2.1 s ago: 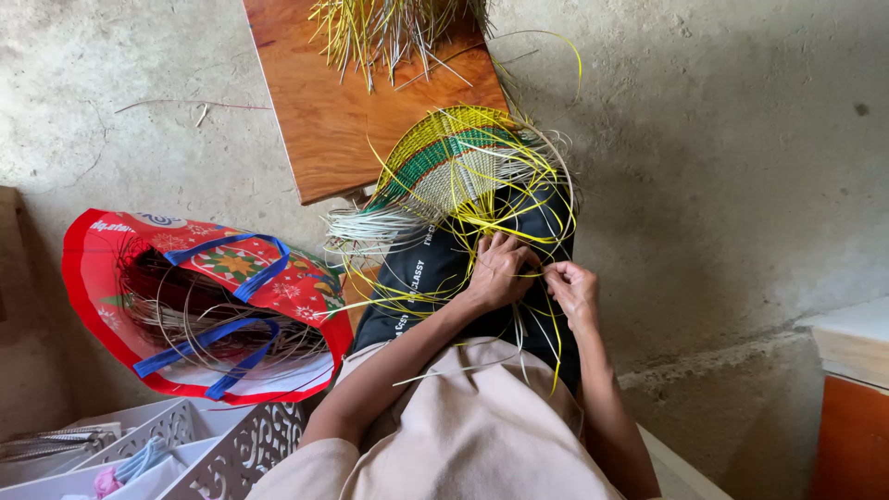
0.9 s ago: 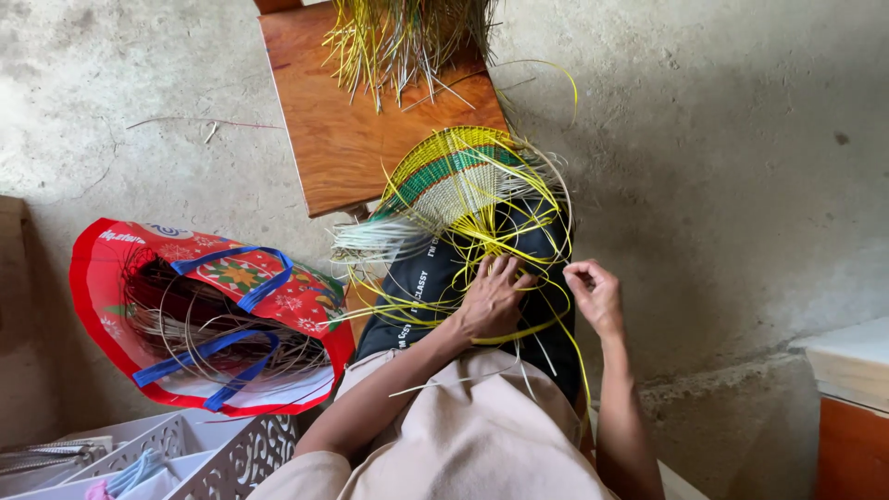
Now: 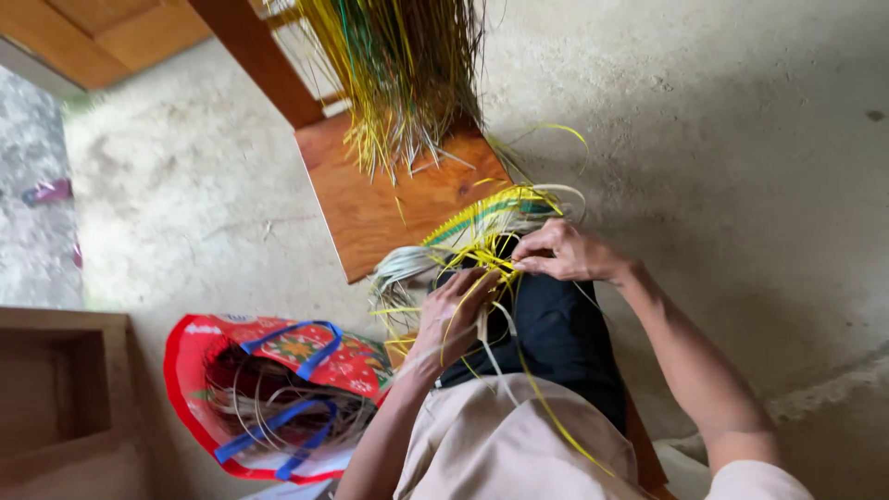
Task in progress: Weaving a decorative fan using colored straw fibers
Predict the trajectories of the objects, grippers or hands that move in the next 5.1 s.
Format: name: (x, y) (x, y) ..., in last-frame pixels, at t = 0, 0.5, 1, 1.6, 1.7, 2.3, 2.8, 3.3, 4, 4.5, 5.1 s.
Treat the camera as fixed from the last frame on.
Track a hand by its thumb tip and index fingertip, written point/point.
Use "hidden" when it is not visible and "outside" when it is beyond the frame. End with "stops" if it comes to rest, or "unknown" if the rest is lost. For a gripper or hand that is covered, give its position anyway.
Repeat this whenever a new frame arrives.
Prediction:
partly woven yellow, green and white straw fan: (475, 247) (466, 245) (478, 251) (481, 232) stops
left hand: (494, 296)/(499, 279) (471, 269)/(474, 253) (464, 266)/(470, 248) (467, 238)/(473, 220) (469, 238)/(473, 219) (468, 236)/(474, 220) (462, 237)/(467, 222) (466, 245)/(469, 229) (460, 244)/(463, 226) (455, 243)/(458, 226) (468, 248)/(473, 226)
right hand: (518, 266)/(523, 270) (495, 237)/(514, 248) (504, 230)/(517, 254) (511, 203)/(507, 219) (512, 206)/(509, 219) (513, 202)/(513, 216) (509, 200)/(506, 205) (503, 235)/(512, 242) (516, 240)/(512, 259) (535, 279)/(549, 314) (507, 226)/(506, 205)

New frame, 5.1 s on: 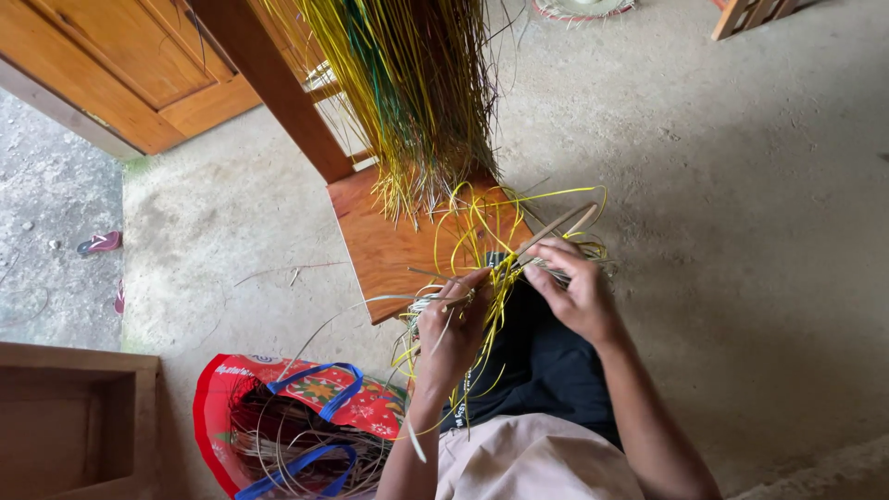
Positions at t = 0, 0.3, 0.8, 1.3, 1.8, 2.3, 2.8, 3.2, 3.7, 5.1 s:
partly woven yellow, green and white straw fan: (503, 274) (501, 274) (506, 274) (503, 273) (504, 276) (505, 276) (511, 274) (512, 277) (508, 277) (531, 294)
left hand: (490, 291)/(494, 271) (487, 290)/(492, 271) (488, 292)/(493, 274) (488, 292)/(493, 271) (491, 296)/(495, 277) (490, 294)/(491, 274) (487, 298)/(489, 277) (495, 297)/(496, 275) (489, 298)/(495, 275) (544, 369)/(563, 327)
right hand: (526, 271)/(524, 253) (515, 268)/(513, 268) (624, 231)/(606, 196) (503, 268)/(508, 251) (503, 278)/(500, 264) (521, 277)/(515, 280) (658, 277)/(658, 276) (666, 273)/(664, 262) (543, 276)/(545, 295) (570, 333)/(564, 346)

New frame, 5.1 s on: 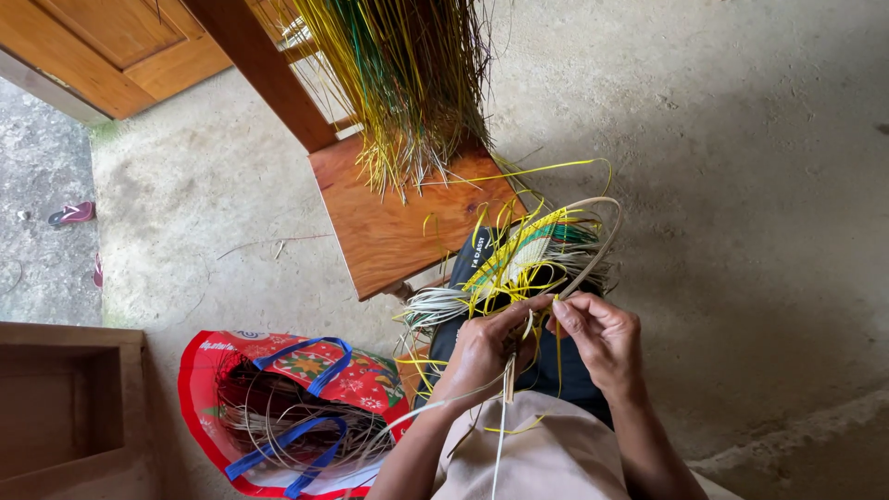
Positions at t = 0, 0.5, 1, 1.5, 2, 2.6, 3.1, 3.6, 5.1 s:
left hand: (529, 345)/(550, 302) (529, 340)/(547, 300) (526, 339)/(547, 299) (524, 338)/(546, 296) (519, 333)/(540, 297) (518, 338)/(539, 302) (515, 332)/(528, 301) (518, 330)/(529, 301) (509, 319)/(524, 286)
right hand: (556, 306)/(549, 319) (551, 316)/(550, 327) (553, 318)/(550, 325) (546, 329)/(546, 338) (569, 299)/(563, 289) (558, 307)/(554, 294) (547, 313)/(553, 312) (549, 292)/(544, 291) (556, 272)/(562, 272)

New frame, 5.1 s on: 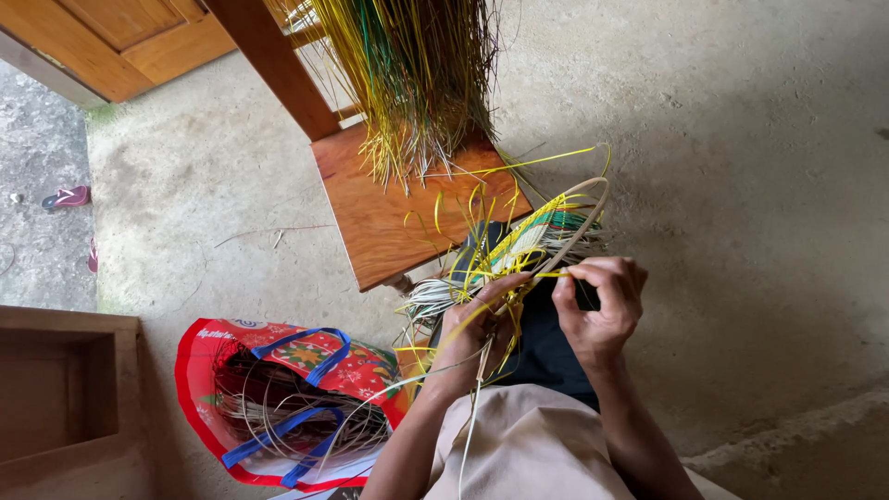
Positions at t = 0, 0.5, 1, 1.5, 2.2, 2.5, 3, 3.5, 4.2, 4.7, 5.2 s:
left hand: (512, 315)/(529, 283) (512, 313)/(523, 280) (516, 319)/(533, 285) (507, 320)/(519, 283) (512, 316)/(522, 286) (515, 317)/(515, 293) (515, 317)/(522, 291) (521, 329)/(532, 295) (515, 334)/(528, 299) stops
right hand: (561, 269)/(568, 270) (554, 270)/(556, 273) (554, 278)/(550, 285) (618, 295)/(607, 317) (578, 281)/(559, 276) (561, 300)/(541, 264) (545, 298)/(542, 286) (539, 302)/(533, 289) (612, 310)/(609, 305) (622, 269)/(616, 256) (536, 304)/(537, 295)

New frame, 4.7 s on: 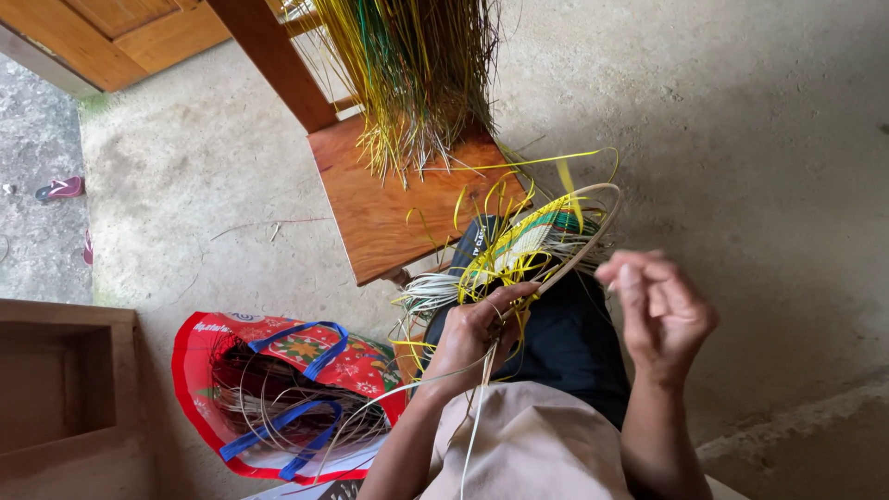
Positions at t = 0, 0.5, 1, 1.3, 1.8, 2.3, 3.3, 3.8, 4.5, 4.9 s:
partly woven yellow, green and white straw fan: (517, 254) (516, 256) (519, 257) (518, 259) (523, 260) (516, 256) (505, 265) (503, 273) stops
left hand: (511, 330)/(531, 294) (511, 328)/(533, 297) (510, 331)/(537, 290) (514, 325)/(524, 295) (513, 333)/(531, 299) (531, 332)/(524, 295) (552, 351)/(574, 318) (573, 343)/(560, 334) (571, 345)/(576, 332) (570, 344)/(576, 332)
right hand: (625, 268)/(619, 254) (537, 301)/(538, 293) (564, 292)/(566, 295) (635, 286)/(634, 287) (535, 340)/(550, 350) (576, 299)/(559, 316) (646, 356)/(646, 363) (586, 341)/(587, 337) stops

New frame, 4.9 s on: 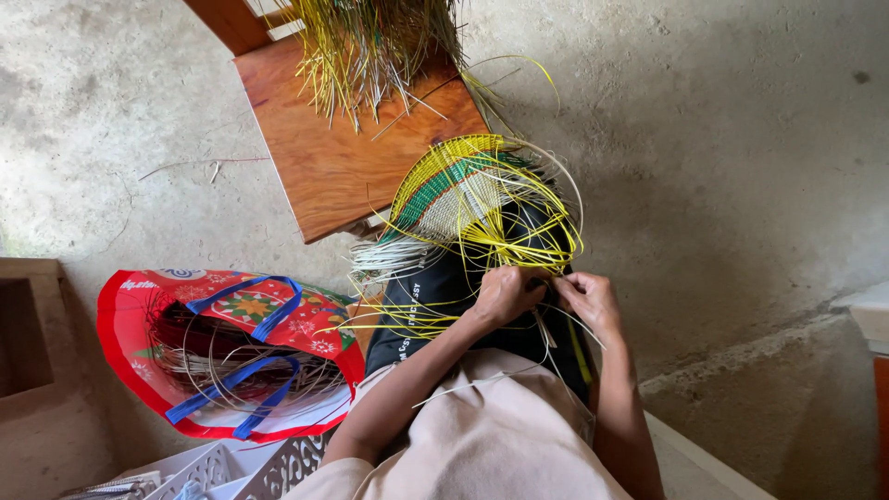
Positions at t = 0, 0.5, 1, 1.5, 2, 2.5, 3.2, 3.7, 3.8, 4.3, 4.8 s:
left hand: (540, 291)/(546, 279) (542, 292)/(550, 279) (542, 290)/(550, 274) (543, 286)/(544, 272) (543, 290)/(542, 277) (541, 283)/(537, 266) (536, 289)/(523, 270) (532, 270)/(508, 277) (531, 273)/(511, 282) (522, 271)/(528, 253) (521, 271)/(527, 251)
right hand: (559, 282)/(557, 287) (559, 273)/(559, 284) (568, 267)/(564, 268) (567, 273)/(569, 267) (562, 269)/(559, 262) (568, 261)/(563, 254) (557, 260)/(546, 260) (576, 270)/(570, 256) (580, 264)/(577, 252) (585, 258)/(588, 239) (553, 252)/(546, 258)

